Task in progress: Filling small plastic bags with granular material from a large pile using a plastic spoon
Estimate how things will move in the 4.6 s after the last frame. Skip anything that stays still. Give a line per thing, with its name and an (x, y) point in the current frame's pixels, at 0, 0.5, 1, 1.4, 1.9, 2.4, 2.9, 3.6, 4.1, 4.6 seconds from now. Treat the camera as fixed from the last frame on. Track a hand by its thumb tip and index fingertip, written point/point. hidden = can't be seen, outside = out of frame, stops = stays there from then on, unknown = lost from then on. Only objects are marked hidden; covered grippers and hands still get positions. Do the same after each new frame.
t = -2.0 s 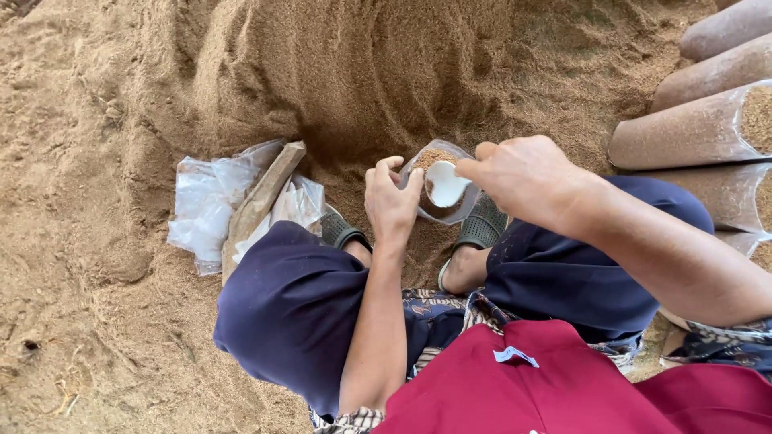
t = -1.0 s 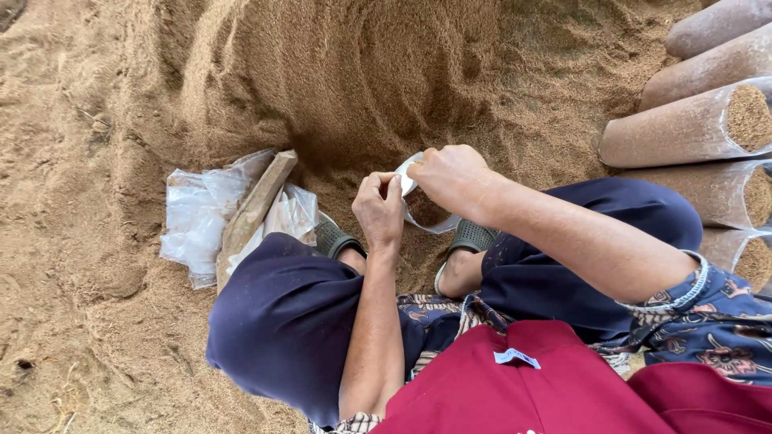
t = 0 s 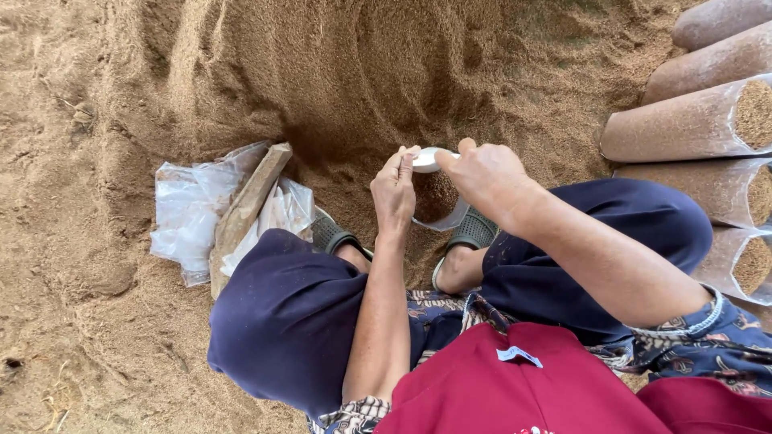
white plastic spoon: (432, 159) (428, 166) (429, 183) (444, 204) (444, 205) (439, 201) (448, 199) (450, 135) (419, 95) (460, 78)
clear plastic bag filled with brown granules: (437, 195) (438, 199) (421, 191) (412, 192) (412, 193) (414, 188) (425, 195) stops
left hand: (406, 155)/(417, 151) (410, 159)/(411, 146) (401, 211)/(377, 216) (448, 213)/(452, 224) (451, 219)/(471, 220) (463, 230)/(460, 225) (414, 227)/(388, 220) (374, 222)/(355, 219) (372, 216)/(356, 211) (378, 207)/(370, 189)
right hand: (465, 163)/(451, 157) (453, 161)/(455, 164) (476, 159)/(473, 164) (471, 170)/(468, 174) (459, 186)/(466, 183) (479, 177)/(481, 184) (476, 192)/(490, 196) (471, 140)/(467, 141) (433, 103)/(428, 99) (485, 92)/(472, 86)

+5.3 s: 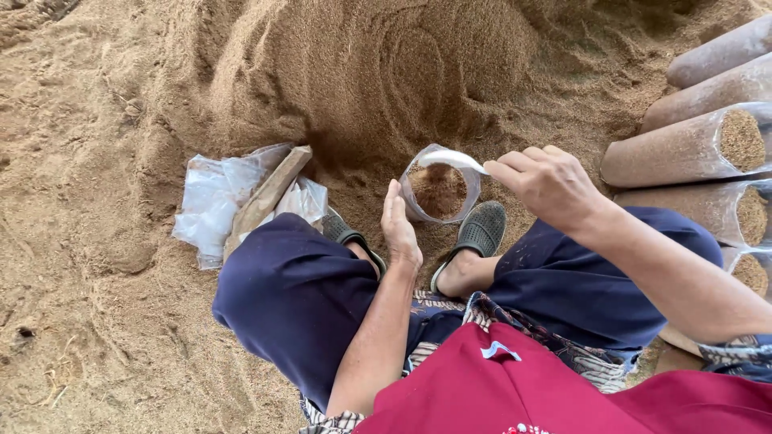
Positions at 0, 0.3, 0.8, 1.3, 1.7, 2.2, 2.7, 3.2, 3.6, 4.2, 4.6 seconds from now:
white plastic spoon: (456, 160) (450, 195) (454, 174) (468, 167) (466, 127) (457, 124) (447, 144) (447, 145) (440, 156) (500, 90) (439, 130)
left hand: (399, 199)/(392, 179) (403, 198)/(396, 178) (403, 197)/(396, 177) (408, 190)/(393, 174) (420, 190)/(400, 198) (411, 201)/(404, 206) (404, 209)/(399, 208) (415, 197)/(407, 198) (406, 199)/(404, 200) (401, 179)/(393, 185) (415, 199)/(408, 203)
right hand: (503, 170)/(497, 171) (491, 201)/(472, 194) (486, 189)/(467, 171) (512, 183)/(504, 169) (463, 173)/(472, 172) (468, 165)/(473, 163) (466, 169)/(468, 168) (467, 168)/(471, 168) (466, 175)/(468, 174) (499, 130)/(503, 136) (461, 153)/(465, 156)

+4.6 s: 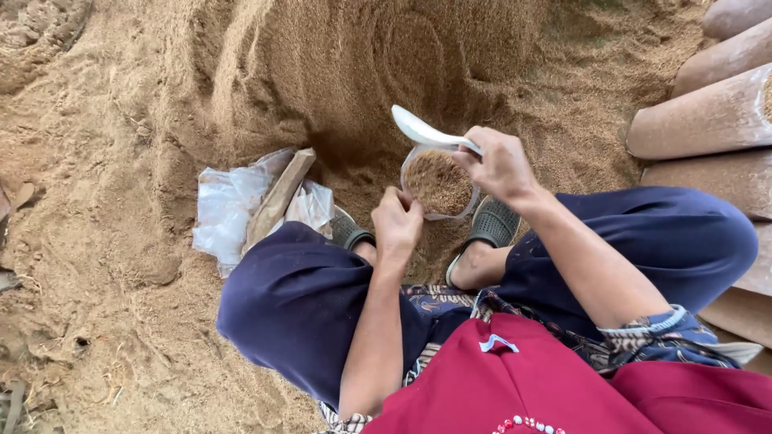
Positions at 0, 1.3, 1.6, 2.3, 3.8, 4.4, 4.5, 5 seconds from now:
white plastic spoon: (432, 133) (427, 133) (434, 142) (460, 95) (425, 128) (432, 148) (431, 146) (428, 123)
left hand: (417, 204)/(411, 208) (416, 205)/(406, 210) (402, 204)/(399, 207) (393, 181)/(379, 197) (419, 202)/(398, 209) (397, 197)/(393, 200) (398, 194)/(394, 199) (414, 197)/(383, 203)
right hand: (458, 154)/(462, 157) (455, 155)/(458, 154) (459, 170)/(462, 168) (467, 135)/(477, 130) (445, 157)/(458, 148) (462, 177)/(461, 174) (463, 176)/(462, 174) (446, 157)/(460, 146)

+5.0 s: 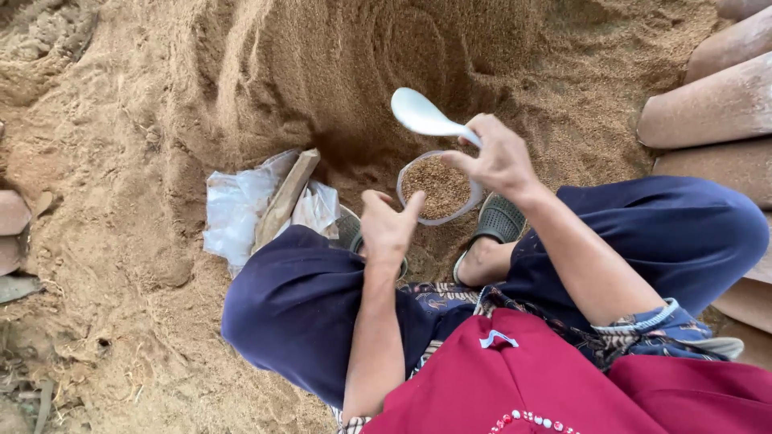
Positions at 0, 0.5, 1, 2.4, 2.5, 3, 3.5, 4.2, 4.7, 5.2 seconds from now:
white plastic spoon: (432, 119) (435, 139) (439, 122) (456, 84) (433, 100) (425, 136) (448, 112) (423, 114) outside outside
clear plastic bag filled with brown granules: (438, 187) (435, 192) (438, 181) (435, 184) (435, 184) (432, 190) (430, 187) (418, 156) (647, 76) outside
left hand: (419, 194)/(389, 201) (399, 195)/(397, 198) (396, 189)/(395, 190) (400, 180)/(387, 184) (410, 188)/(382, 190) (400, 205)/(387, 184) (416, 194)/(379, 174) (395, 137)/(389, 125) (619, 39)/outside (678, 22)/outside
right hand: (451, 153)/(465, 142) (456, 166)/(462, 162) (465, 149)/(464, 149) (466, 124)/(476, 122) (443, 140)/(460, 126) (451, 151)/(450, 149) (449, 141)/(465, 147) (447, 143)/(447, 145) (742, 102)/(711, 57) outside

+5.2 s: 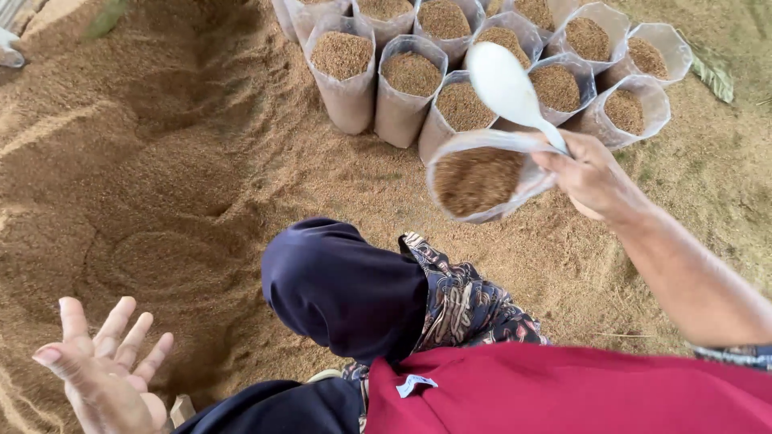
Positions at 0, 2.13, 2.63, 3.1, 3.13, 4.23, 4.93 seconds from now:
white plastic spoon: (516, 94) hidden hidden hidden hidden (95, 150) (97, 150)
empty clear plastic bag: hidden outside outside outside outside (111, 294) (162, 278)
left hand: (42, 353)/(65, 304) outside outside outside outside outside (131, 374)/(90, 351)

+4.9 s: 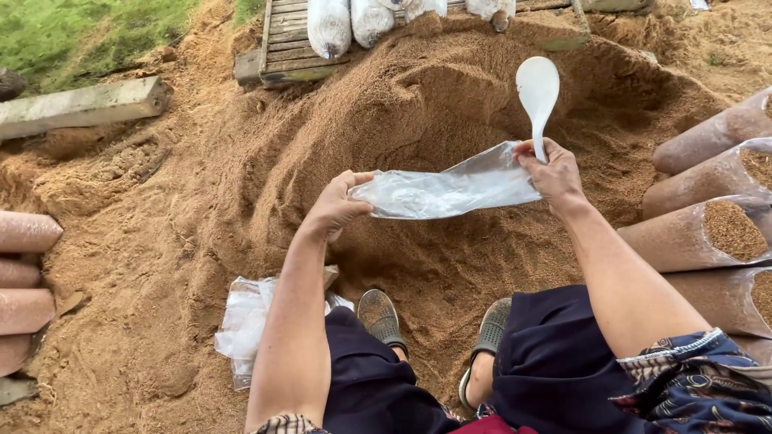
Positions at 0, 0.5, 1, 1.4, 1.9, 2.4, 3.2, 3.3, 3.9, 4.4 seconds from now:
white plastic spoon: (538, 102) (589, 107) (592, 134) (562, 149) (603, 134) (544, 147) (582, 133) (574, 144) (569, 140) (559, 138)
empty clear plastic bag: (446, 189) (459, 186) (451, 203) (447, 204) (455, 203) (450, 198) (447, 206) (444, 198) (442, 211) (443, 218)
left hand: (376, 212)/(374, 175) (358, 203)/(372, 195) (367, 199)/(368, 200) (345, 193)/(360, 211) (381, 227)/(376, 196) (355, 217)/(361, 205) (339, 191)/(339, 170) (339, 194)/(325, 157) (343, 204)/(342, 192) (351, 221)/(349, 202)
right hand: (518, 159)/(517, 149) (546, 162)/(541, 159) (533, 183)/(524, 161) (535, 199)/(517, 190) (547, 182)/(539, 168) (524, 189)/(508, 176) (541, 186)/(530, 166) (538, 187)/(527, 169) (537, 187)/(521, 174) (524, 192)/(510, 181)

